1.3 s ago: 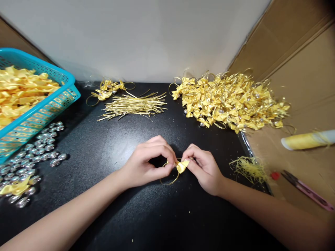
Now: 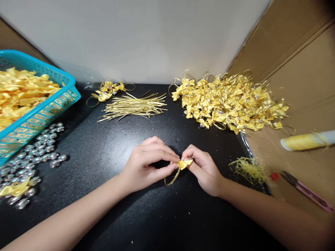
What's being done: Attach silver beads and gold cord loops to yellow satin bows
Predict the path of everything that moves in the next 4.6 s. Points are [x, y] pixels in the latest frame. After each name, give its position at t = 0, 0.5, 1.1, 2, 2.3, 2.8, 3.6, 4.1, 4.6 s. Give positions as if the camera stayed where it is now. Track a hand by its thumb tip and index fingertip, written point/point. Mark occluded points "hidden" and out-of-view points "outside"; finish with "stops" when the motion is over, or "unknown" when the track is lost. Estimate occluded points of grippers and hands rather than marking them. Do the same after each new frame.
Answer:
yellow satin bow with silver bead and gold loop: [181, 165] [181, 164] [182, 163] [181, 160] [182, 157] [178, 159] [176, 155] [177, 156] [175, 160]
left hand: [179, 164]/[182, 166] [178, 163]/[180, 164] [177, 163]/[180, 163] [162, 144]/[170, 146] [168, 144]/[171, 148] [172, 160]/[174, 163] [173, 157]/[174, 159] [173, 161]/[172, 158] [174, 165]/[172, 151]
right hand: [184, 160]/[183, 166] [186, 160]/[183, 165] [185, 160]/[183, 165] [184, 159]/[183, 162] [190, 156]/[185, 158] [187, 160]/[180, 161] [182, 159]/[180, 161] [180, 159]/[178, 164] [179, 161]/[177, 167]

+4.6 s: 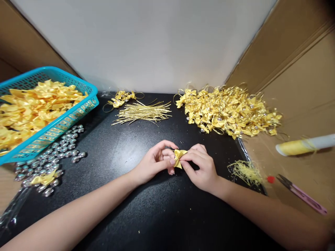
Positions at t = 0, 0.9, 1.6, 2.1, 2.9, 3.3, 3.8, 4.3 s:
left hand: [178, 162]/[176, 151] [174, 158]/[166, 153] [175, 156]/[171, 153] [175, 156]/[172, 154] [176, 156]/[173, 155] stops

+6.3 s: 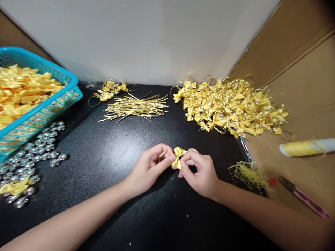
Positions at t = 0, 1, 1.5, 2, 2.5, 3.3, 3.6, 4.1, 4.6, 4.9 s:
left hand: [177, 157]/[175, 161] [175, 157]/[173, 160] [175, 157]/[172, 158] [175, 159]/[173, 161] [179, 156]/[175, 164] [179, 158]/[175, 162] [181, 159]/[175, 163] [182, 160]/[176, 162] [180, 157]/[173, 162] [177, 165]/[172, 167]
right hand: [182, 162]/[183, 171] [177, 161]/[177, 166] [178, 162]/[178, 167] [178, 161]/[178, 166] [181, 157]/[180, 161] [182, 156]/[180, 161] [182, 157]/[180, 162] [182, 157]/[180, 163] [183, 155]/[182, 156] [180, 160]/[176, 158]

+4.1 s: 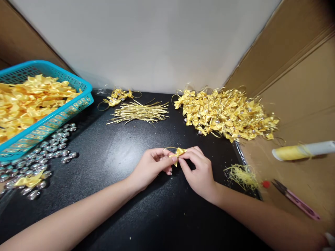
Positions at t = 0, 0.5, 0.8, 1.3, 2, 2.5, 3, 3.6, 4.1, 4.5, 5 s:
left hand: [180, 160]/[175, 162] [178, 157]/[173, 162] [175, 164]/[171, 166] [176, 162]/[173, 164] [175, 163]/[171, 167] [175, 162]/[170, 167] [174, 161]/[169, 165] [175, 161]/[170, 165] stops
right hand: [180, 158]/[179, 163] [181, 155]/[181, 157] [179, 160]/[175, 158] [191, 155]/[187, 159] [189, 146]/[182, 145] [188, 146]/[181, 147] [185, 154]/[178, 155] [178, 161]/[181, 157] [176, 160]/[182, 161] [176, 163]/[179, 166] [180, 158]/[183, 159]

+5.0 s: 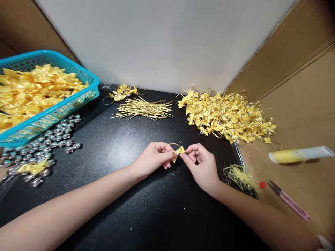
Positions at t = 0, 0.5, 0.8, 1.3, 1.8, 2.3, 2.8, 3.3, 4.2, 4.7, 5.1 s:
yellow satin bow with silver bead and gold loop: [178, 153] [178, 154] [177, 150] [177, 150] [177, 150] [180, 164] [181, 161] [180, 160] [177, 157] [177, 158] [175, 150]
left hand: [179, 155]/[173, 159] [177, 156]/[174, 159] [177, 152]/[171, 157] [177, 152]/[172, 157] [177, 152]/[172, 157] [178, 164]/[177, 164] [179, 166]/[176, 165] [178, 164]/[175, 165] [175, 159]/[172, 161] [175, 159]/[171, 161] [175, 153]/[171, 158]
right hand: [182, 155]/[185, 156] [179, 158]/[181, 162] [193, 157]/[184, 155] [200, 147]/[190, 143] [204, 147]/[196, 145] [185, 161]/[185, 164] [190, 157]/[189, 161] [183, 167]/[184, 167] [186, 163]/[180, 162] [184, 165]/[178, 162] [203, 144]/[193, 145]

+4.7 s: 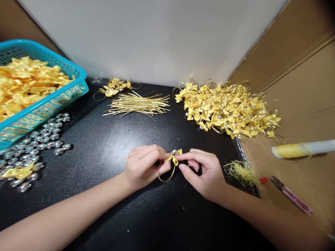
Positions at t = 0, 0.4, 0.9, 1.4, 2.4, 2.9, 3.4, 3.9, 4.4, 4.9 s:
yellow satin bow with silver bead and gold loop: [174, 158] [171, 148] [175, 154] [176, 153] [172, 150] [174, 152] [176, 154] [178, 155] [175, 157] [177, 158]
left hand: [172, 158]/[168, 161] [172, 152]/[168, 157] [172, 155]/[169, 160] [175, 153]/[172, 148] [173, 151]/[175, 147] [174, 151]/[178, 147] [177, 153]/[173, 151] [179, 162]/[178, 156] [180, 163]/[174, 159] [180, 164]/[171, 162]
right hand: [182, 164]/[175, 162] [202, 142]/[191, 143] [206, 139]/[196, 140] [201, 138]/[194, 137] [178, 157]/[182, 157] [182, 152]/[182, 156] [205, 139]/[198, 140] [190, 148]/[183, 149] [180, 156]/[179, 162] [181, 153]/[183, 160]

